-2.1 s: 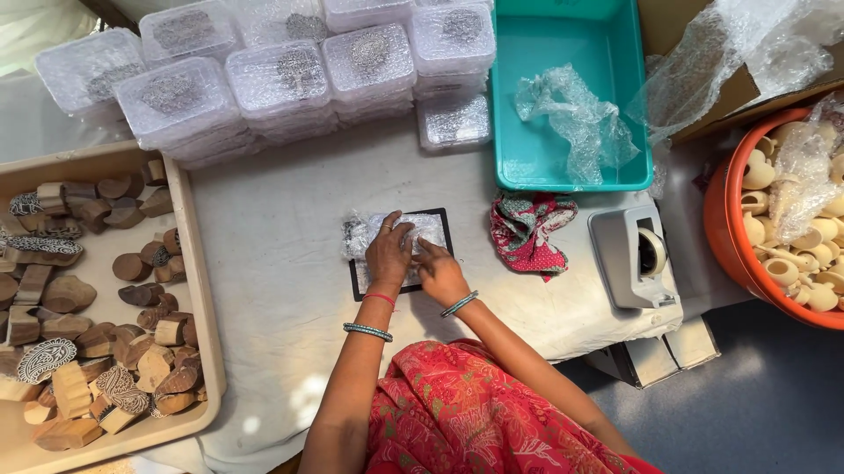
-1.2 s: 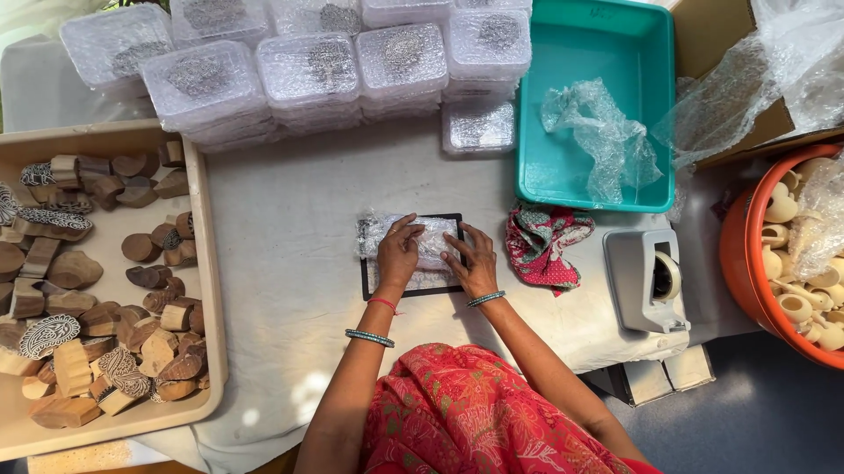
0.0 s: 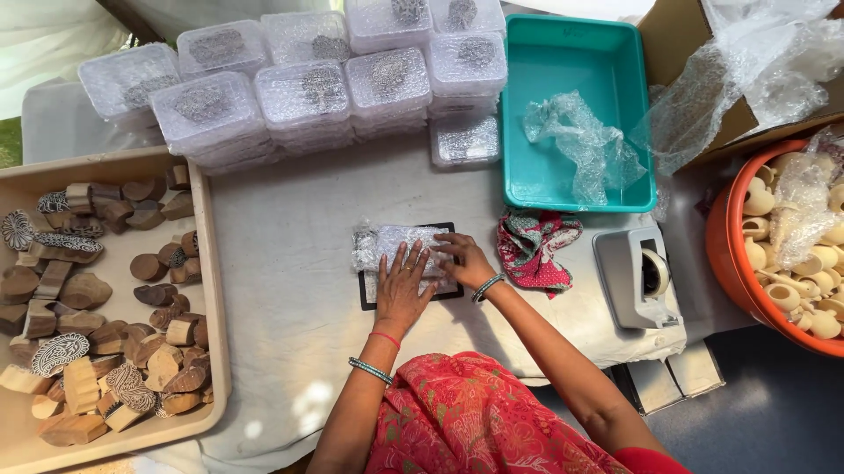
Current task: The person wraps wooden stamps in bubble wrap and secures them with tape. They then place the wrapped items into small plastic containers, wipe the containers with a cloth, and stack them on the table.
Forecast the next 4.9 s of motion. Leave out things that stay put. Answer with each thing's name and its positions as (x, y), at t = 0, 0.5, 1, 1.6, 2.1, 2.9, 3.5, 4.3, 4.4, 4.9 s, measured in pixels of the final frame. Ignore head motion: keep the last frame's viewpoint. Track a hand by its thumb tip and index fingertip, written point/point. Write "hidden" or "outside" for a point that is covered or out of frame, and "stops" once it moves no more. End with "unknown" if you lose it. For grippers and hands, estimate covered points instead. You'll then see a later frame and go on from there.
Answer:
strip of clear tape: hidden hidden hidden (667, 302) (658, 301) (664, 324) (679, 331) (427, 236) stops
left hand: (436, 281)/(427, 247) (434, 283)/(426, 248) (431, 278)/(427, 250) (434, 272)/(429, 244) (426, 278)/(432, 242) (421, 277)/(430, 242) (409, 278)/(423, 244) (415, 282)/(429, 249) stops
right hand: (440, 262)/(434, 244) (443, 262)/(433, 241) (474, 252)/(470, 239) (685, 298)/(683, 300) (664, 299)/(662, 303) (669, 323)/(666, 328) (675, 331)/(679, 335) (430, 234)/(432, 233) stops

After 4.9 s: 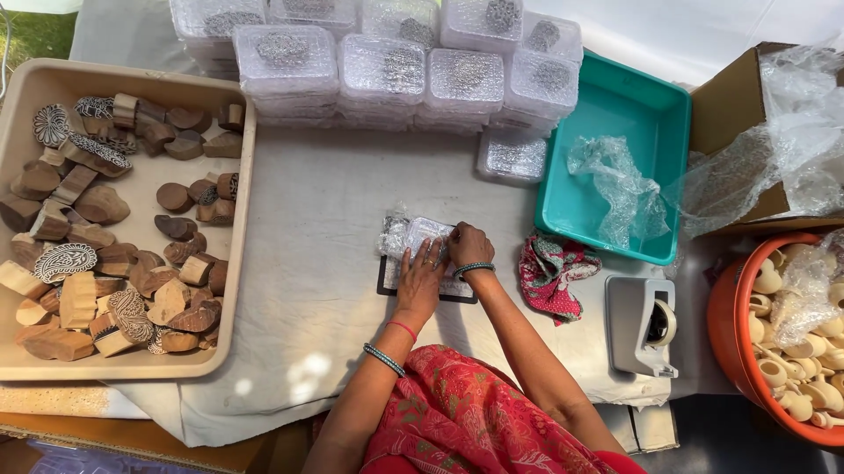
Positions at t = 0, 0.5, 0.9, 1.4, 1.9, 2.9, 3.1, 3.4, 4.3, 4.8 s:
bubble-wrapped plastic container: (429, 245) (436, 245) (433, 242) (437, 243) (419, 243) (409, 239) stops
left hand: (430, 277)/(451, 252) (430, 281)/(450, 251) (429, 279)/(448, 250) (429, 281)/(448, 251) (402, 260)/(400, 246) (384, 224)/(388, 228) (398, 220)/(398, 224) (389, 223)/(386, 215) (397, 232)/(383, 232) (391, 236)/(388, 231)
right hand: (450, 238)/(454, 237) (446, 241)/(484, 219) (444, 232)/(475, 211) (451, 246)/(477, 218) (428, 234)/(427, 216) (408, 241)/(404, 231) (408, 243)/(406, 233) (407, 242)/(406, 234) (409, 244)/(402, 236) (406, 259)/(409, 228)

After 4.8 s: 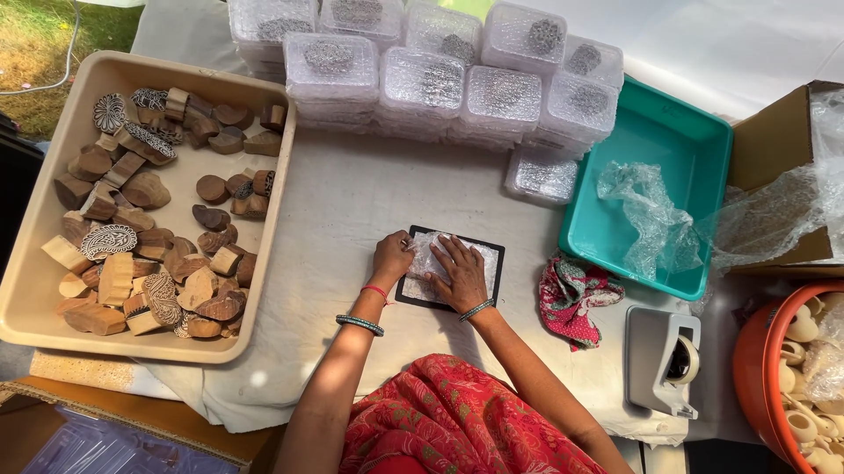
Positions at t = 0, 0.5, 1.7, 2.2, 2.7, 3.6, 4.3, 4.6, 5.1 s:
left hand: (414, 249)/(412, 243) (422, 248)/(423, 246) (418, 263)/(417, 258) (422, 270)/(416, 267) (410, 261)/(406, 265) (409, 239)/(395, 242) (414, 245)/(400, 231) (409, 250)/(403, 248) (413, 254)/(403, 240)
right hand: (427, 275)/(434, 244) (428, 274)/(433, 246) (438, 256)/(435, 249) (438, 257)/(436, 248) (435, 264)/(433, 235) (430, 268)/(421, 253) (421, 267)/(425, 257) stops

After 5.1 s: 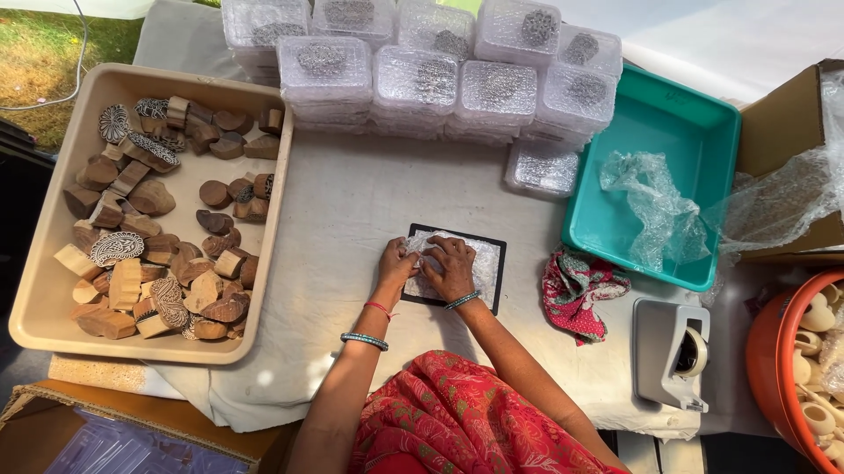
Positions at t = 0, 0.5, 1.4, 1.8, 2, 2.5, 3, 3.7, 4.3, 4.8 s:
bubble-wrapped plastic container: (435, 255) (444, 255) (444, 258) (446, 259) (448, 261) (453, 260) (450, 260) (459, 262) (466, 256) (468, 255)
left hand: (416, 252)/(406, 239) (423, 251)/(423, 247) (411, 274)/(408, 256) (438, 281)/(439, 249) (431, 282)/(440, 250) (419, 264)/(423, 243) (441, 266)/(444, 243) (437, 267)/(439, 246) (444, 261)/(445, 241) (445, 260)/(445, 239)
right hand: (422, 264)/(424, 255) (430, 264)/(439, 240) (443, 252)/(438, 243) (452, 251)/(445, 237) (470, 245)/(465, 228) (460, 271)/(447, 248) (460, 271)/(447, 249) (601, 316)/(600, 307) (706, 381)/(702, 381) (702, 383)/(697, 384)

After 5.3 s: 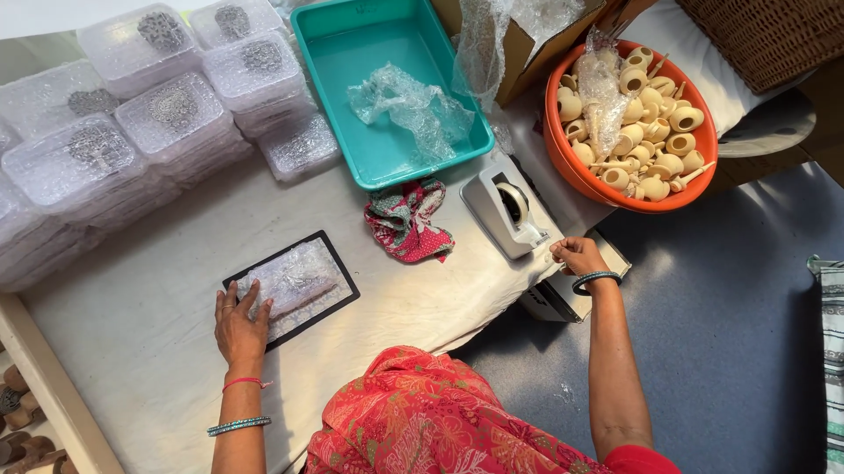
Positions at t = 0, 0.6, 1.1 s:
strip of clear tape: (547, 249) (544, 239) (422, 250)
left hand: (272, 300)/(258, 282) (270, 306)/(226, 287) (270, 305)/(214, 296)
right hand: (549, 244)/(553, 252) (550, 243)/(554, 245) (422, 257)/(431, 252)

